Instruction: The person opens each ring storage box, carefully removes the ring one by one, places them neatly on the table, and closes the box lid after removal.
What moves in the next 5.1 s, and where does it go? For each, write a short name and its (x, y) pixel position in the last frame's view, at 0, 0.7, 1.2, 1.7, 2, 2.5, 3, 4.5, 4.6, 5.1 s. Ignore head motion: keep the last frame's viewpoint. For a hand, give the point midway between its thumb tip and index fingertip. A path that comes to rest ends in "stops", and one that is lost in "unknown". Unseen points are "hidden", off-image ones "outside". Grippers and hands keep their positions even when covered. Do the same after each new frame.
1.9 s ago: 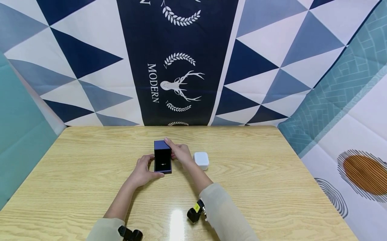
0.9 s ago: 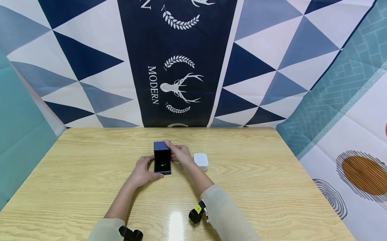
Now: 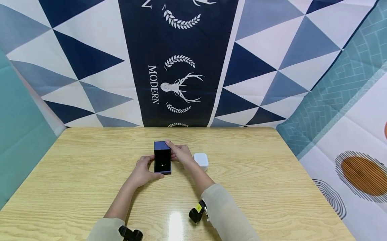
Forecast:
right hand: (174, 145) (177, 143) (178, 143) (178, 147) (177, 152) (174, 158) (172, 164) (169, 164) (169, 164) (168, 161)

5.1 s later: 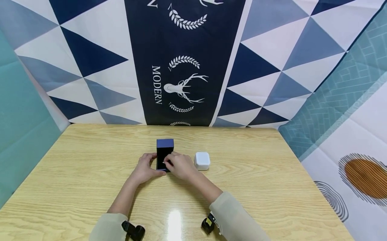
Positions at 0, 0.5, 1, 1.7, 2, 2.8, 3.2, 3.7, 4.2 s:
small silver ring: (164, 163) (165, 166) (165, 163) (163, 164) (162, 166) (160, 169) (159, 170) (159, 171) (158, 173)
right hand: (171, 163) (172, 166) (172, 163) (171, 164) (169, 167) (167, 170) (166, 171) stops

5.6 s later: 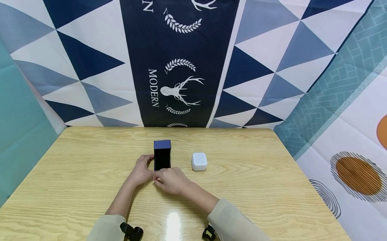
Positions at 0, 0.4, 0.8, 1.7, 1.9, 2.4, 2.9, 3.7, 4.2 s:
small silver ring: (154, 181) (152, 183) (151, 185) (150, 186) (150, 186) (150, 186) (150, 190) stops
right hand: (160, 181) (159, 182) (159, 185) (159, 189) (159, 189) (158, 189) (160, 187) (165, 177) (167, 170)

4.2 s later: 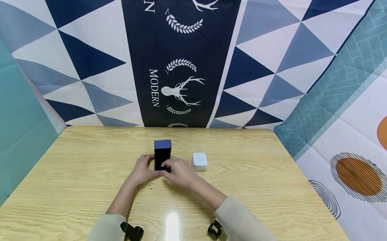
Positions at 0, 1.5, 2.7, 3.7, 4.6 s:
right hand: (168, 170) (177, 147) (177, 147) (174, 145) (172, 146)

